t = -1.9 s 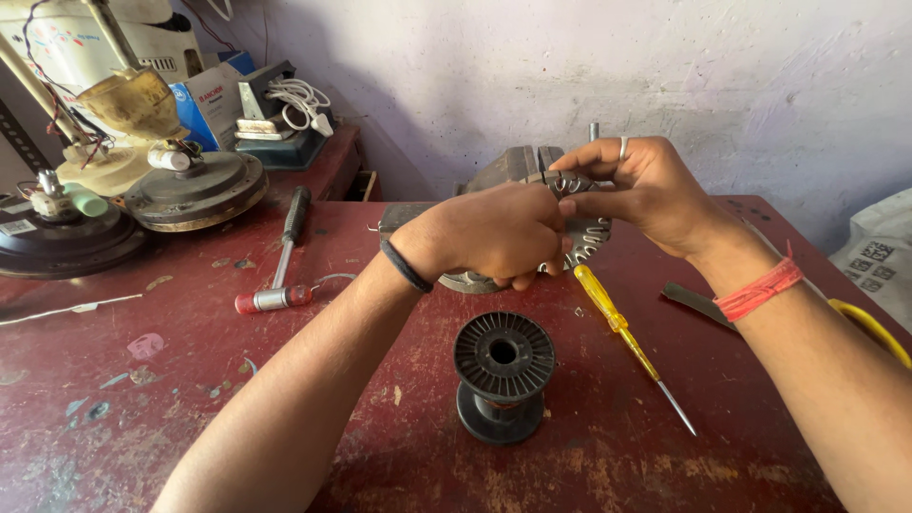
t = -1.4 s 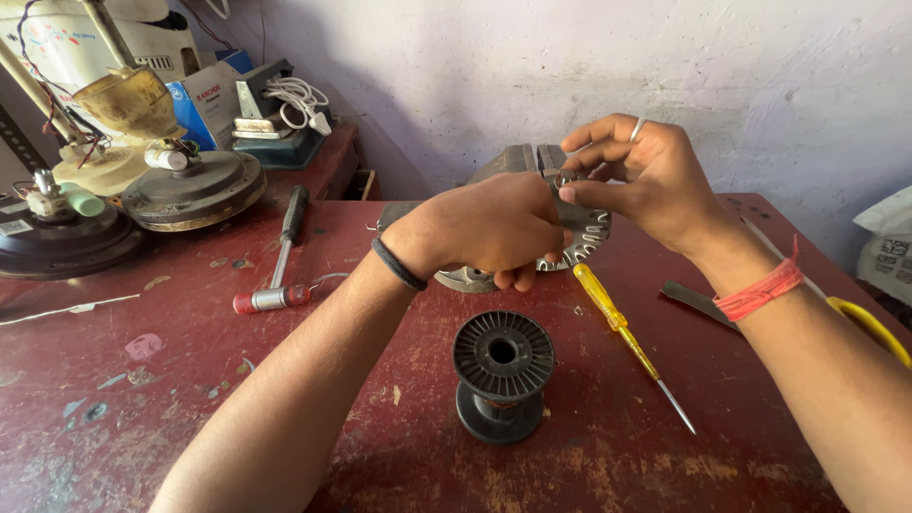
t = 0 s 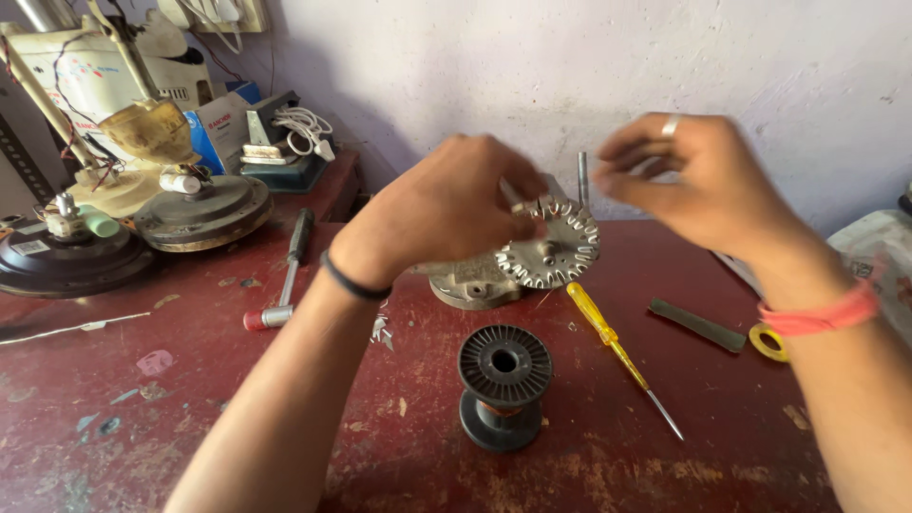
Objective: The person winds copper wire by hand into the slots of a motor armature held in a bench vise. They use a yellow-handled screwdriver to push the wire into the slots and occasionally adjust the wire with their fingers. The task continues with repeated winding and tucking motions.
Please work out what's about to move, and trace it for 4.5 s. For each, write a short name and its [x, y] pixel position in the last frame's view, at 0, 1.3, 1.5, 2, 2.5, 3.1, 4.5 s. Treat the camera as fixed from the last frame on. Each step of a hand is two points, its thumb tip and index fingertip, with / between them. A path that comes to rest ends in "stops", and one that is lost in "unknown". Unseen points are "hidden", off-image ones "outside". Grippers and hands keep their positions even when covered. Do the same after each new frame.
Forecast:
yellow-handled screwdriver: [618, 351] [732, 170] [678, 96] [626, 117] [621, 133] [648, 129] [670, 149]
left hand: [542, 229]/[546, 195] [541, 200]/[569, 186] [540, 199]/[568, 185] [533, 199]/[562, 185] [535, 199]/[560, 190] [549, 219]/[557, 185] [552, 220]/[549, 180]
right hand: [600, 188]/[600, 169] [684, 205]/[688, 171] [630, 128]/[648, 120] [591, 140]/[622, 109] [583, 152]/[611, 135] [596, 144]/[628, 139] [613, 156]/[639, 152]

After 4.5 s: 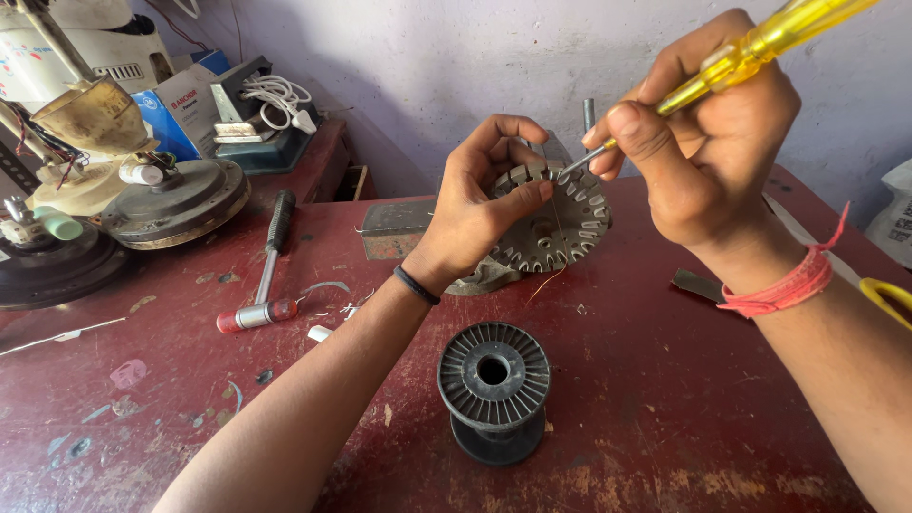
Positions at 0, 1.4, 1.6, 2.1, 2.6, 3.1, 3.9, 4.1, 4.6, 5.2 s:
yellow-handled screwdriver: [705, 83] [660, 67] [664, 73] [677, 68] [671, 69] [672, 56] [630, 56] [630, 72] outside [657, 295]
left hand: [550, 189]/[544, 139] [548, 190]/[541, 140] [548, 189]/[541, 140] [551, 189]/[541, 126] [551, 191]/[536, 134] [550, 191]/[535, 135] [547, 190]/[540, 129] [547, 191]/[539, 137] [542, 170]/[551, 110] [531, 252]/[518, 266]
right hand: [621, 100]/[659, 91] [582, 97]/[616, 98] [588, 100]/[616, 106] [638, 69]/[630, 82] [612, 100]/[616, 80] [602, 100]/[614, 86] [562, 121]/[583, 94] [559, 130]/[583, 115] [757, 21]/[722, 61] [629, 315]/[661, 327]

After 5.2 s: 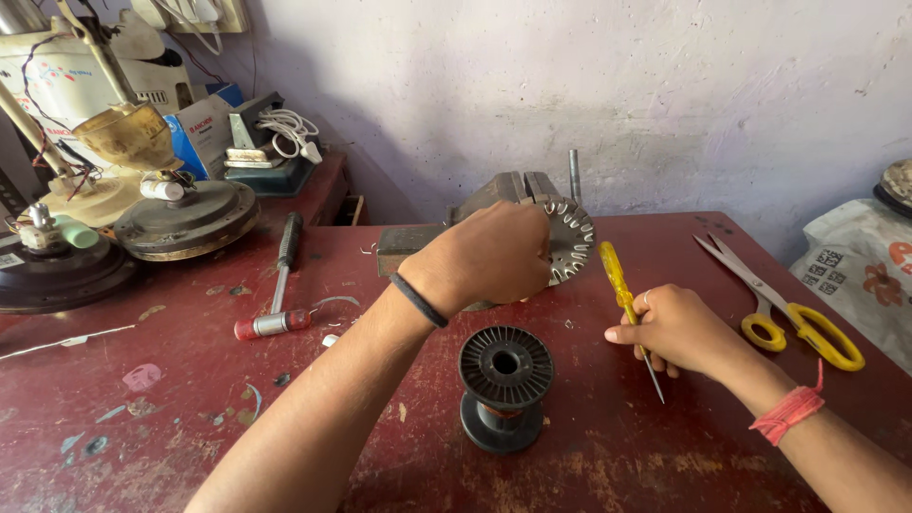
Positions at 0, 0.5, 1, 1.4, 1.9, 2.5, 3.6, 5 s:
yellow-handled screwdriver: [630, 313] [620, 332] stops
thin copper wire: hidden hidden hidden hidden [512, 303] [529, 301] [530, 303] hidden
left hand: [535, 268]/[523, 280] [555, 313]/[546, 301] [537, 315]/[545, 312] [544, 238]/[532, 274] [545, 213]/[530, 260] [550, 240]/[529, 268] [554, 222]/[537, 264] [558, 219]/[531, 264]
right hand: [607, 331]/[633, 342] [609, 333]/[639, 333] [563, 242]/[544, 211] [577, 223]/[556, 202] [566, 207]/[555, 195] [561, 214]/[550, 197] [560, 217]/[546, 193] [558, 223]/[548, 212]

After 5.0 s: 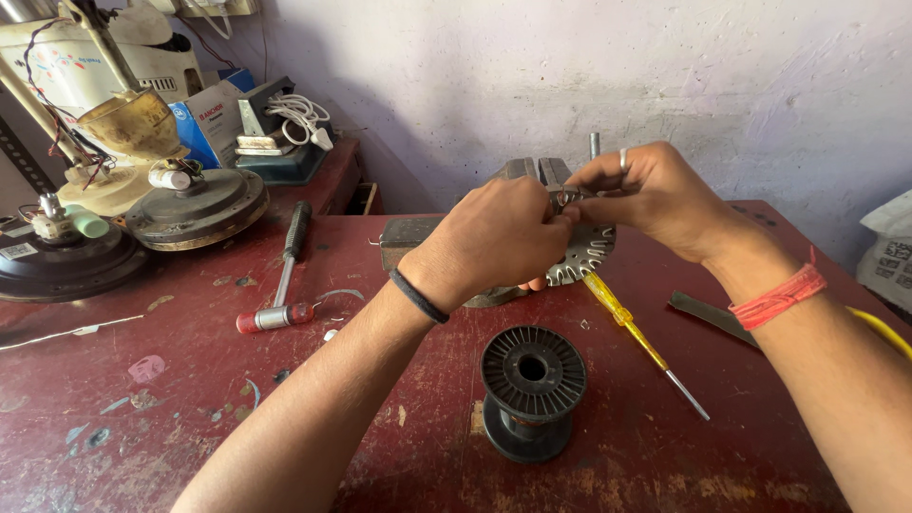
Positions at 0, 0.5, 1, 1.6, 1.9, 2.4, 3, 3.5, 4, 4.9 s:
black wire spool: [532, 392] [532, 392] [532, 392] [532, 392] [532, 392] [532, 392] [532, 392] [532, 392] [532, 392] [556, 435]
thin copper wire: hidden hidden hidden hidden hidden [559, 265] [564, 268] [564, 269] [563, 301] [561, 314]
left hand: [574, 211]/[543, 261] [556, 241]/[540, 277] [552, 231]/[542, 258] [541, 250]/[539, 267] [557, 257]/[548, 273] [546, 293]/[554, 292] [548, 290]/[559, 305] [558, 299]/[571, 304] [548, 340]/[553, 331] [493, 433]/[543, 393]
right hand: [576, 215]/[565, 203] [575, 213]/[567, 197] [575, 211]/[567, 199] [565, 213]/[559, 199] [575, 204]/[560, 195] [568, 207]/[563, 195] [581, 208]/[570, 188] [578, 217]/[573, 204] [589, 350]/[589, 338] [577, 277]/[568, 277]

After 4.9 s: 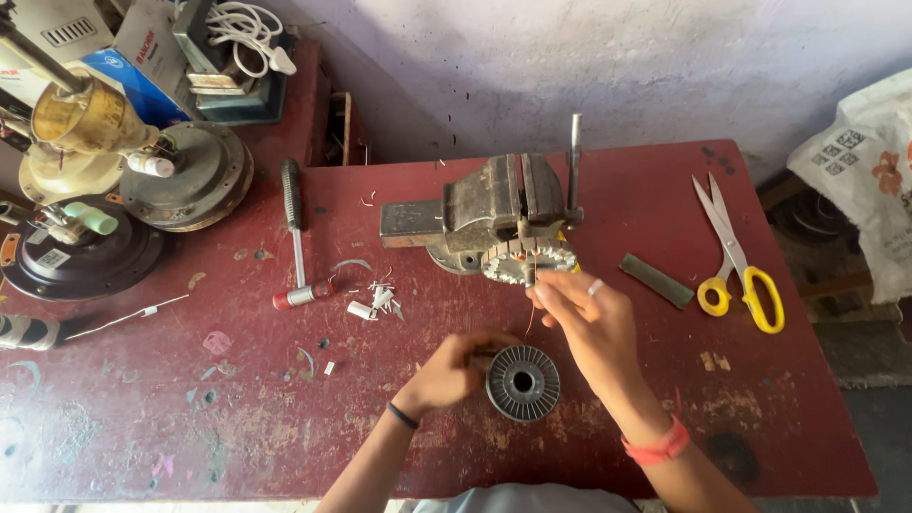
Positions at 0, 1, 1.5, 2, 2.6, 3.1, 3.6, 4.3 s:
thin copper wire: [530, 316] [534, 306] [546, 326] [543, 330] [527, 314] [541, 330] [526, 323] [546, 311]
left hand: [481, 374]/[516, 347] [520, 433]/[527, 368] [530, 390]/[512, 355] [505, 421]/[506, 365] [522, 293]/[536, 289] [531, 395]/[544, 392] [525, 279]/[539, 270] [512, 374]/[522, 363]
right hand: [544, 292]/[538, 280] [523, 332]/[510, 324] [555, 395]/[534, 390] [549, 394]/[532, 386] [544, 408]/[524, 398] [540, 282]/[529, 277] [528, 406]/[522, 391] [549, 346]/[538, 340]

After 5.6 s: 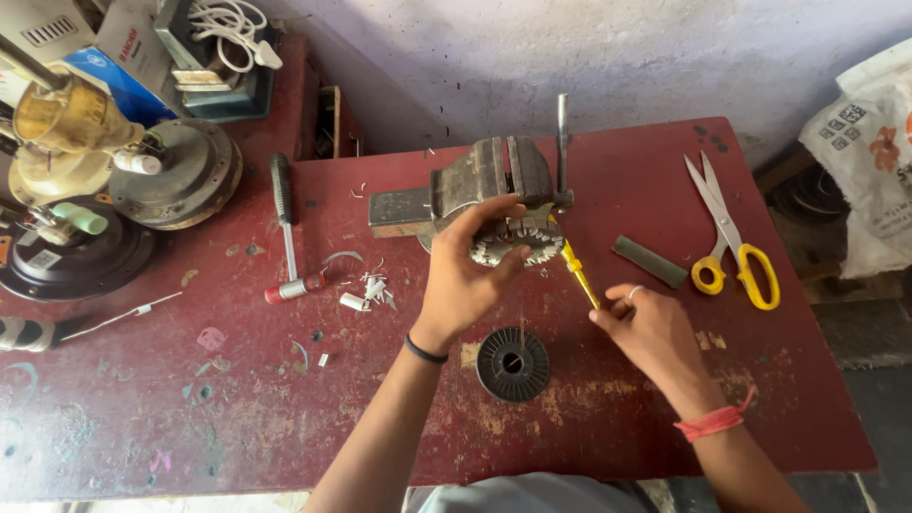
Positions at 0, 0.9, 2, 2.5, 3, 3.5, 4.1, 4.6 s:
yellow-handled screwdriver: [583, 281] [672, 233] [642, 264] [638, 199] [623, 188] [638, 209] [727, 254] [654, 303]
thin copper wire: [523, 316] hidden hidden hidden hidden hidden hidden [525, 280]
left hand: [527, 250]/[517, 195] [520, 242]/[510, 195] [525, 242]/[517, 203] [524, 241]/[517, 205] [525, 242]/[517, 207] [524, 242]/[517, 207] [502, 268]/[485, 250] [521, 309]/[527, 303]
right hand: [596, 313]/[610, 294] [615, 293]/[623, 279] [551, 242]/[571, 231] [546, 224]/[556, 219] [537, 221]/[552, 226] [545, 225]/[554, 226] [644, 263]/[639, 272] [616, 337]/[630, 360]

